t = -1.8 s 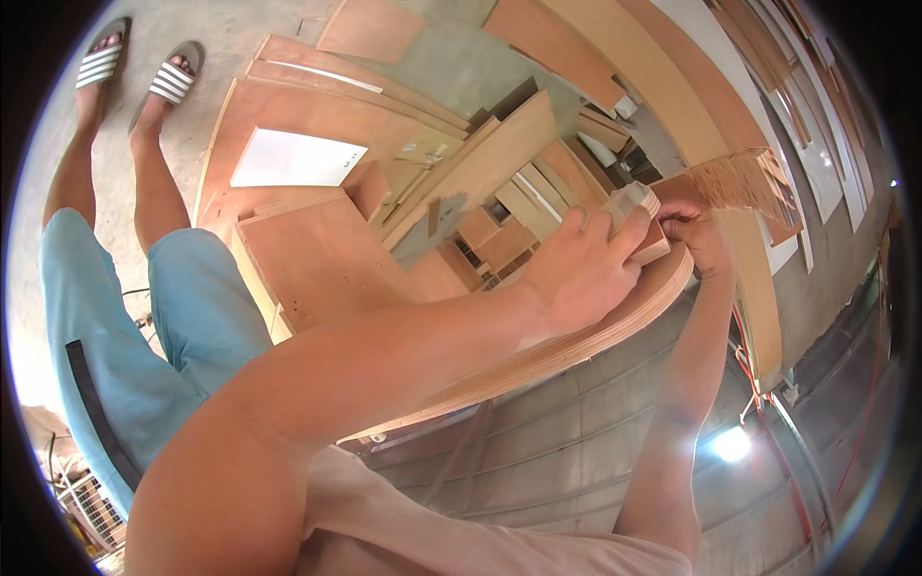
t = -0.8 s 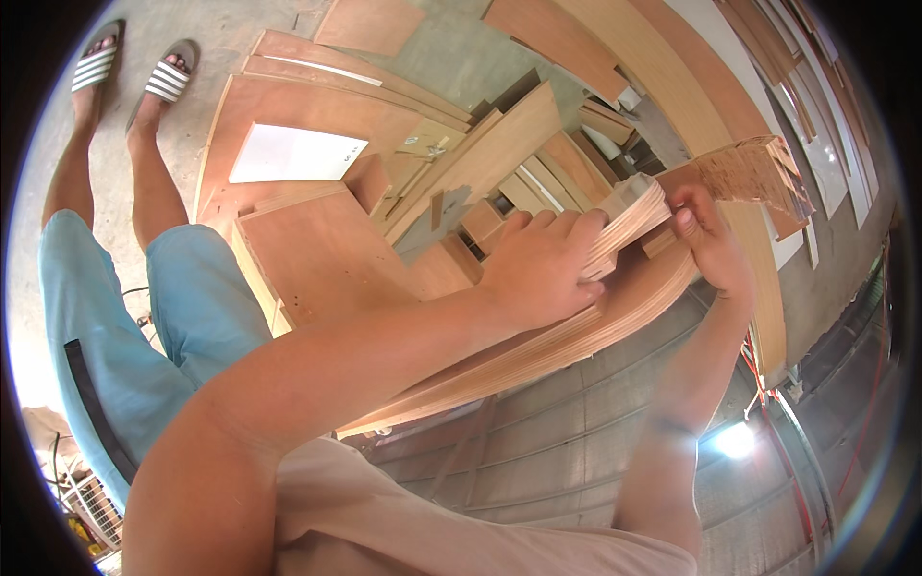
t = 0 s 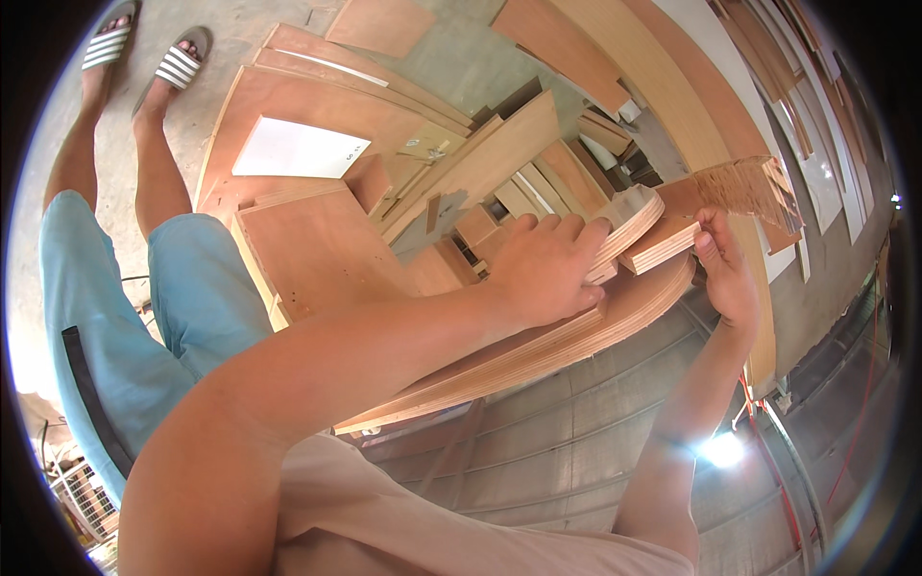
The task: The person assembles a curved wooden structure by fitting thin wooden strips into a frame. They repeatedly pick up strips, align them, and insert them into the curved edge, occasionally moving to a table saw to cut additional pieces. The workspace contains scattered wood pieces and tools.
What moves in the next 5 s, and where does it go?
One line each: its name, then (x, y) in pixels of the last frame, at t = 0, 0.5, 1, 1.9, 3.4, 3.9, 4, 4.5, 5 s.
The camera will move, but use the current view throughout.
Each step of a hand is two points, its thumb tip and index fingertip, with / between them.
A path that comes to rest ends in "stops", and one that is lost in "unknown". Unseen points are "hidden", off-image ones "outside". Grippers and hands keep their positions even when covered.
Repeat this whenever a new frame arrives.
small plywood block: (663, 245) (661, 249) (655, 249) (659, 245) (655, 247) (655, 246) (654, 247) (642, 247) (652, 241)
right hand: (698, 229)/(692, 224) (699, 242)/(693, 232) (692, 240)/(692, 232) (692, 230)/(686, 222) (685, 235)/(691, 223) (666, 273)/(678, 248) (656, 281)/(665, 257) (662, 274)/(667, 248) (700, 396)/(700, 349)

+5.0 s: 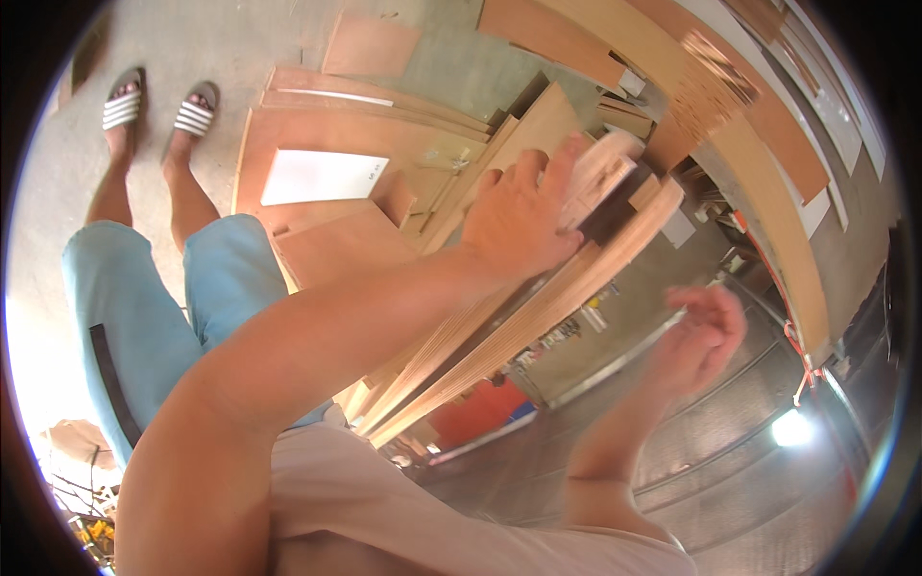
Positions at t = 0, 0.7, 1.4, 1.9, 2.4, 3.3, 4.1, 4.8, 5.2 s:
small plywood block: (628, 181) (583, 145) (585, 146) (594, 178) (613, 169) hidden (614, 156) (630, 169) (643, 164)
short pencil: hidden hidden hidden (610, 242) (608, 244) (606, 249) (617, 221) hidden hidden
left hand: (573, 234)/(567, 145) (558, 161)/(579, 112) (564, 172)/(578, 121) (542, 217)/(570, 155) (568, 226)/(593, 165) (602, 209)/(598, 177) (639, 160)/(641, 175) (692, 201)/(660, 200) (691, 192)/(666, 195)
right hand: (715, 340)/(709, 288) (387, 441)/(382, 430) (604, 279)/(614, 263) (614, 246)/(616, 226) (614, 255)/(612, 240) (616, 248)/(618, 231) (616, 217)/(632, 200) (648, 249)/(645, 236) (662, 241)/(652, 243)

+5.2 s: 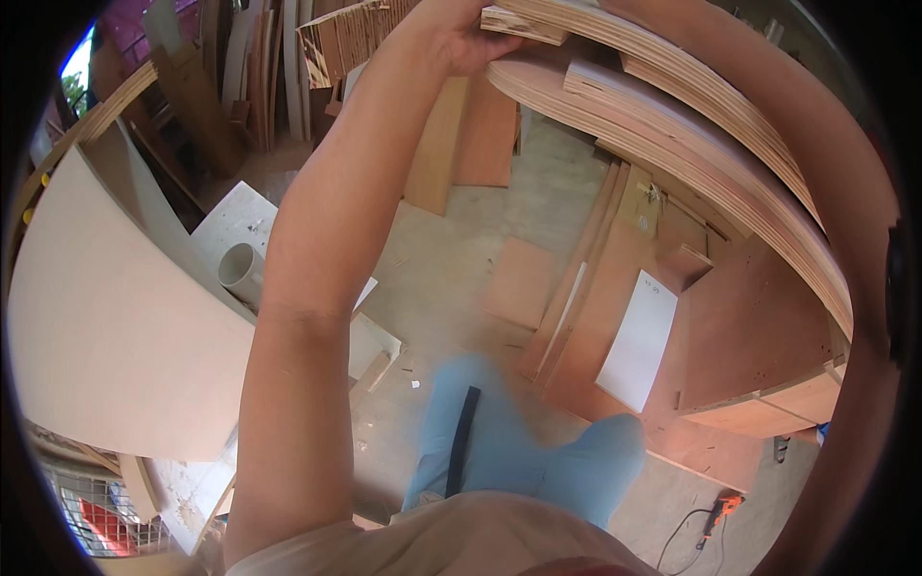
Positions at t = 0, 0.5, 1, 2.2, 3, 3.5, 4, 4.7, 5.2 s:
small plywood block: (524, 26) (539, 28) (547, 29) (561, 17) (558, 27) (555, 28) (534, 18) (502, 4) (508, 7)
left hand: outside outside outside outside (548, 36)/outside (547, 31)/outside (546, 25)/outside (540, 27)/outside (533, 26)/outside
right hand: outside outside/(636, 3) (653, 10)/(665, 24) (585, 31)/(603, 6) (586, 38)/(597, 13) (568, 37)/outside (554, 360)/(566, 358) (560, 345)/(566, 343) (572, 341)/(578, 341)

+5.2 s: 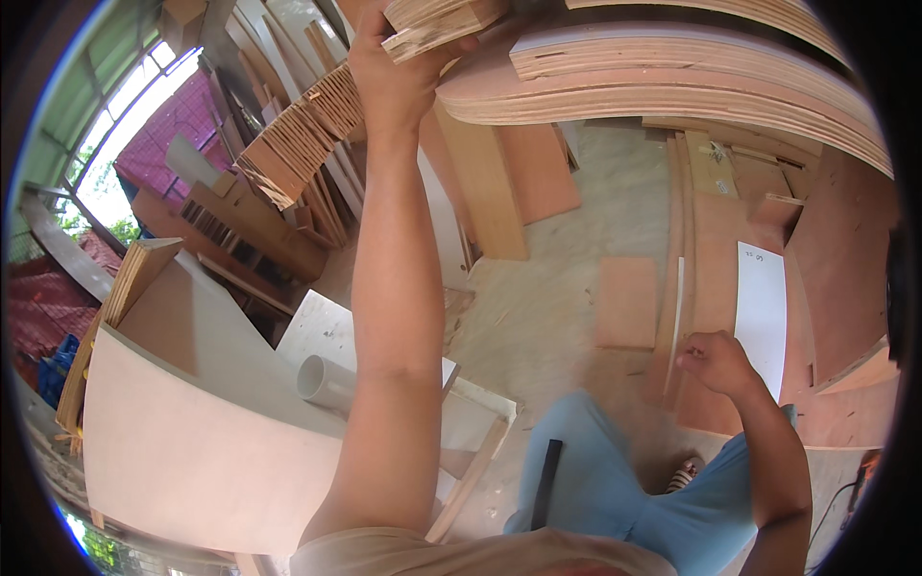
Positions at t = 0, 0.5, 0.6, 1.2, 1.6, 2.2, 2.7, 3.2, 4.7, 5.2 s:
small plywood block: (436, 32) (442, 38) (438, 38) (430, 32) (413, 36) (461, 41) (508, 19) (518, 9) outside outside
left hand: (473, 36)/(428, 2) (479, 38)/(426, 4) (475, 36)/(422, 5) (461, 31)/(415, 1) (472, 35)/(418, 4) (491, 41)/outside (512, 19)/outside (512, 22)/outside (504, 7)/outside (499, 9)/outside
right hand: (682, 362)/(689, 359) (686, 360)/(692, 356) (685, 360)/(690, 356) (685, 363)/(688, 358) (692, 359)/(690, 352) (695, 347)/(690, 347) (718, 352)/(715, 354) (711, 343)/(718, 339) outside outside

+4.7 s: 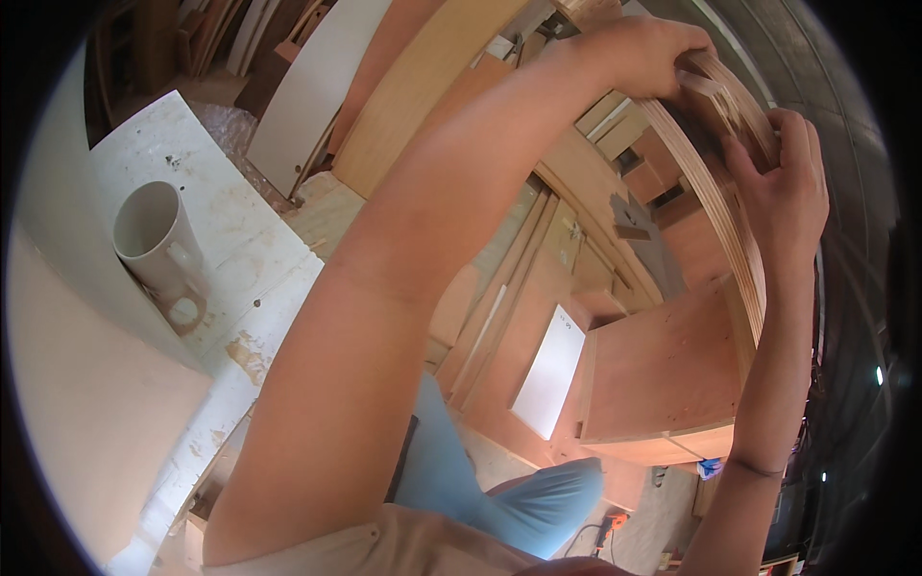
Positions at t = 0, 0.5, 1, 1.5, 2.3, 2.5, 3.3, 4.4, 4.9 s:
left hand: (692, 100)/(703, 63) (685, 94)/(704, 61) (683, 84)/(703, 57) (686, 82)/(702, 50) (690, 84)/(706, 49) (688, 84)/(705, 50) (689, 81)/(707, 51) (692, 81)/(705, 55) (700, 108)/(700, 59)

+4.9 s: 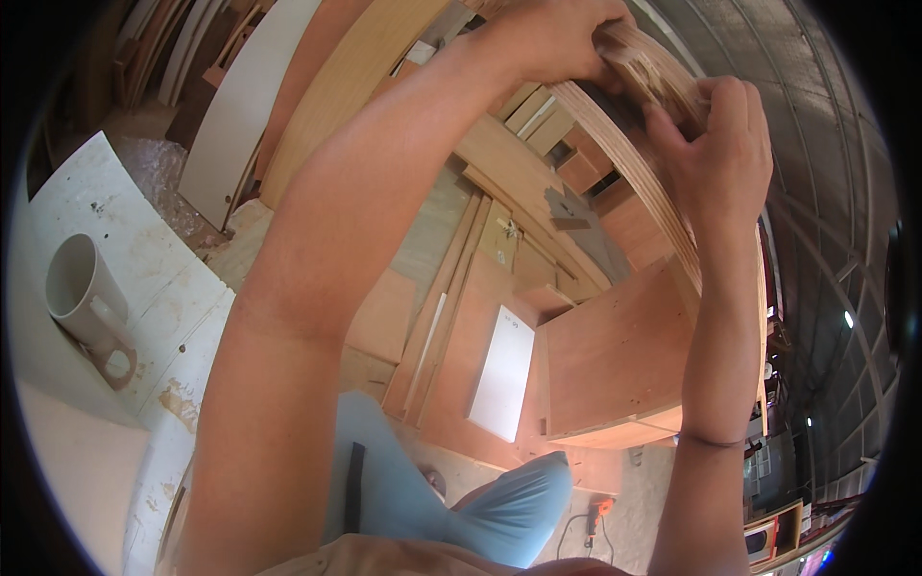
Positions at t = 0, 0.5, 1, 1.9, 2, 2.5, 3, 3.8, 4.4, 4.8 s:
small plywood block: (637, 75) (643, 69) (655, 92) hidden hidden hidden (581, 25) (605, 55) (621, 79) (612, 87)
left hand: (621, 81)/(619, 31) (622, 75)/(626, 27) (618, 82)/(623, 38) (601, 75)/(621, 30) (604, 70)/(620, 30) (593, 55)/(613, 9) (605, 69)/(620, 8) (601, 63)/(616, 25) (607, 86)/(628, 39) (606, 86)/(618, 37)
right hand: (662, 108)/(699, 94) (678, 94)/(710, 74) (735, 225)/(731, 201) (510, 390)/(507, 390) (504, 395)/(500, 392) (501, 386)/(492, 383) (498, 388)/(491, 382) (502, 395)/(486, 390) (507, 399)/(500, 395) (510, 394)/(505, 393)

